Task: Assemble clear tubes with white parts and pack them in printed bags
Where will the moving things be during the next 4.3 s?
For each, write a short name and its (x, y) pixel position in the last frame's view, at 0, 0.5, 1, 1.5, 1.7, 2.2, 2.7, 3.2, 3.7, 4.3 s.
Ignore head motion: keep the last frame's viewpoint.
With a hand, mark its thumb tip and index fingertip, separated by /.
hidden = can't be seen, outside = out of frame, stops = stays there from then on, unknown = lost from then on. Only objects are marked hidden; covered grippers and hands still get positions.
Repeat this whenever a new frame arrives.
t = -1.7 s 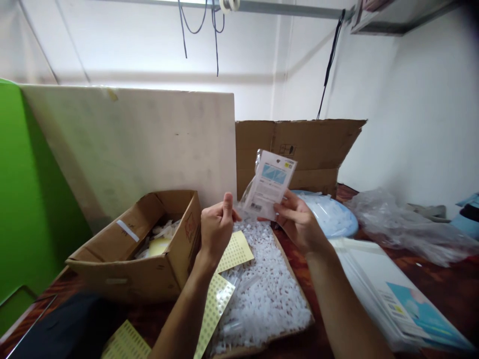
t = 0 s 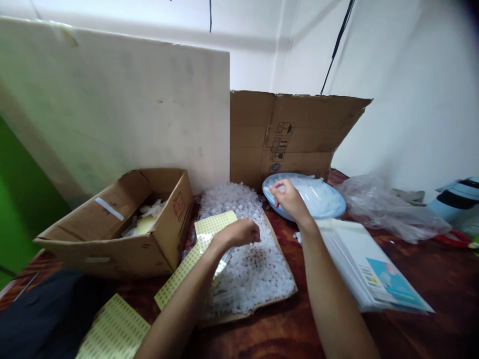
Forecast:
clear plastic tube: (278, 188) (248, 197) (248, 203) (246, 200) (248, 201) (251, 200) (249, 201) (235, 208) (233, 203) (229, 184)
small translucent white cap: hidden hidden hidden hidden hidden hidden hidden (242, 227) (254, 199) (254, 194)
left hand: (256, 240)/(257, 243) (240, 199)/(243, 207) (240, 206)/(241, 212) (244, 198)/(238, 200) (248, 196)/(236, 206) (254, 196)/(239, 209) (253, 199)/(239, 211) (237, 210)/(235, 217) (234, 203)/(232, 211) (232, 183)/(231, 185)
right hand: (270, 187)/(272, 188) (250, 198)/(244, 197) (250, 202)/(250, 207) (250, 199)/(253, 202) (251, 200)/(254, 205) (251, 199)/(260, 208) (249, 204)/(257, 210) (241, 232)/(241, 229) (243, 206)/(243, 205) (240, 193)/(243, 201)

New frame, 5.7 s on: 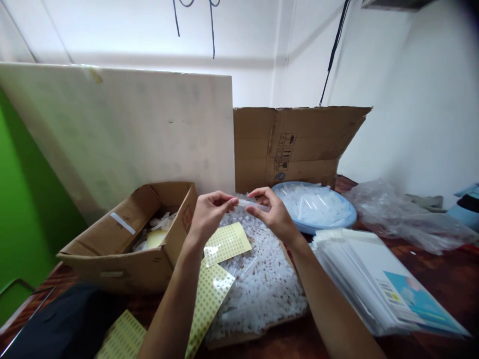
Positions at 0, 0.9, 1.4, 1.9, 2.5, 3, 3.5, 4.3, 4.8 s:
clear plastic tube: (244, 202) (243, 203) (243, 201) (242, 202) (248, 200) (246, 201) (271, 195) (267, 202) (268, 201)
small translucent white cap: (261, 207) (254, 204) (254, 203) (251, 202) hidden hidden hidden hidden hidden
small yellow sticker sheet: (227, 243) (227, 243) (227, 243) (227, 243) (227, 243) (227, 243) (229, 239) (241, 199) (244, 203)
left hand: (241, 200)/(237, 204) (240, 200)/(237, 203) (239, 199)/(236, 199) (238, 200)/(236, 201) (246, 198)/(241, 183) (246, 203)/(245, 186) (230, 246)/(228, 231) (244, 206)/(246, 199) (250, 203)/(251, 201)
right hand: (247, 206)/(251, 198) (250, 201)/(255, 199) (251, 200)/(251, 206) (249, 202)/(250, 207) (247, 202)/(250, 208) (254, 204)/(251, 213) (263, 197)/(263, 202) (251, 205)/(258, 213) (250, 204)/(250, 209)

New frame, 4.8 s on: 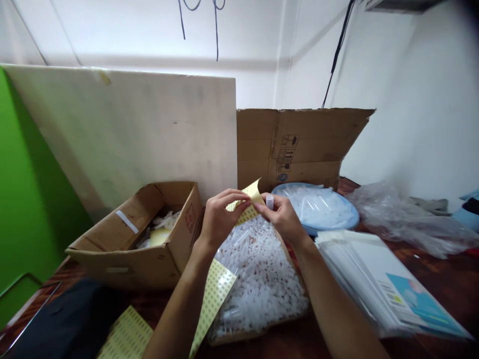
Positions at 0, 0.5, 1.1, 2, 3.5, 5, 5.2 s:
clear plastic tube: (269, 201) (271, 203) (271, 202) (259, 209) (355, 172) (219, 181) hidden
small yellow sticker sheet: (246, 202) (248, 203) (249, 203) (244, 198) (228, 242) stops
printed bag with blue and white card: hidden hidden hidden hidden hidden (220, 181) (229, 183)
thin clear plastic dropper: hidden hidden hidden hidden hidden (247, 274) (248, 241)
white adhesive backing strip: hidden hidden hidden hidden hidden (230, 149) (246, 153)
right hand: (253, 203)/(252, 209) (253, 204)/(252, 208) (254, 205)/(253, 208) (252, 208)/(251, 215) (342, 171)/(336, 156) (254, 271)/(250, 264) (248, 242)/(246, 240)

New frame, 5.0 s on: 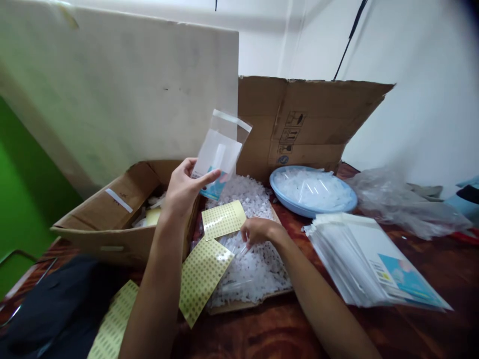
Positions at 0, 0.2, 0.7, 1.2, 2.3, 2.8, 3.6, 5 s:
printed bag with blue and white card: (219, 158) (230, 160) (256, 182) (253, 183) (262, 214) (260, 229) stops
thin clear plastic dropper: (243, 251) (246, 222) (284, 168) (258, 189) hidden hidden hidden hidden
white adhesive backing strip: (232, 120) (251, 125) (290, 155) (289, 161) (262, 174) (254, 188) (245, 189) (237, 195)
left hand: (222, 173)/(208, 165) (228, 183)/(216, 174) (241, 183)/(236, 191) (238, 178)/(234, 189) (265, 193)/(271, 189) (253, 194)/(257, 194) (239, 185)/(240, 187) (246, 192)/(250, 193)
right hand: (251, 250)/(247, 243) (246, 222)/(244, 220) (298, 165)/(306, 158) (281, 187)/(268, 181) (258, 180)/(252, 190) (248, 198)/(248, 211) (245, 197)/(242, 208) (247, 198)/(244, 206)

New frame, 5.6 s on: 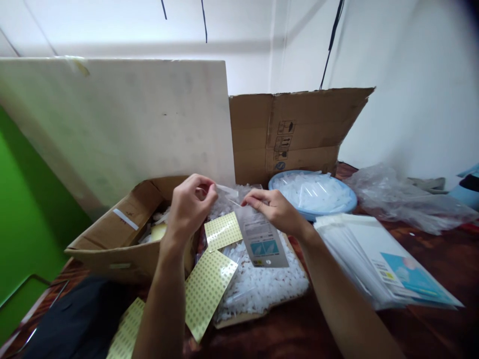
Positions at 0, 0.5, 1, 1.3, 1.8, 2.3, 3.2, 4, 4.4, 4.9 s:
printed bag with blue and white card: (261, 233) (266, 228) (264, 229) (254, 211) (241, 195) (244, 194) (236, 161) (235, 159) (235, 160) (251, 180)
white adhesive backing strip: (227, 190) (171, 203) (132, 227) hidden hidden hidden hidden hidden hidden hidden
left hand: (215, 187)/(215, 189) (156, 198)/(153, 202) (143, 204)/(136, 218) (231, 208)/(232, 205) (236, 185)/(240, 185) (235, 186)/(230, 184) (227, 181)/(218, 192) (223, 180)/(211, 181) (219, 176)/(222, 176) (230, 183)/(225, 173)
right hand: (247, 200)/(243, 210) (256, 191)/(252, 201) (253, 193)/(250, 204) (256, 182)/(254, 190) (254, 181)/(253, 173) (258, 180)/(257, 182) (264, 181)/(267, 184) (262, 186)/(266, 189) (267, 183)/(269, 186) (266, 188)/(267, 200)

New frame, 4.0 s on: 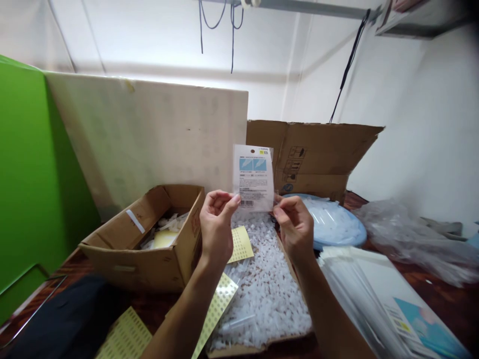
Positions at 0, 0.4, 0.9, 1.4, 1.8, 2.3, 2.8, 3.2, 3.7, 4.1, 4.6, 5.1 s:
printed bag with blue and white card: (253, 178) (253, 180) (265, 200) (276, 200) (272, 200) (263, 203) hidden hidden hidden hidden hidden hidden
clear plastic tube: hidden hidden hidden hidden hidden hidden hidden hidden hidden (314, 218) (268, 199) (253, 201)
left hand: (240, 197)/(228, 196) (238, 193)/(239, 193) (245, 200)/(241, 190) (268, 228)/(278, 213) (253, 220)/(287, 220) (241, 209)/(237, 209) (231, 193)/(226, 207) (269, 234)/(260, 245) (269, 290)/(272, 276) (261, 261)/(264, 268) (248, 198)/(244, 215) (243, 196)/(234, 212)
right hand: (276, 208)/(279, 211) (281, 206)/(282, 209) (280, 210)/(279, 221) (292, 205)/(283, 205) (285, 205)/(280, 212) (277, 207)/(279, 223) outside (325, 221)/(325, 227) (307, 226)/(312, 235) (312, 221)/(314, 216) (276, 192)/(282, 197) (263, 197)/(259, 201)

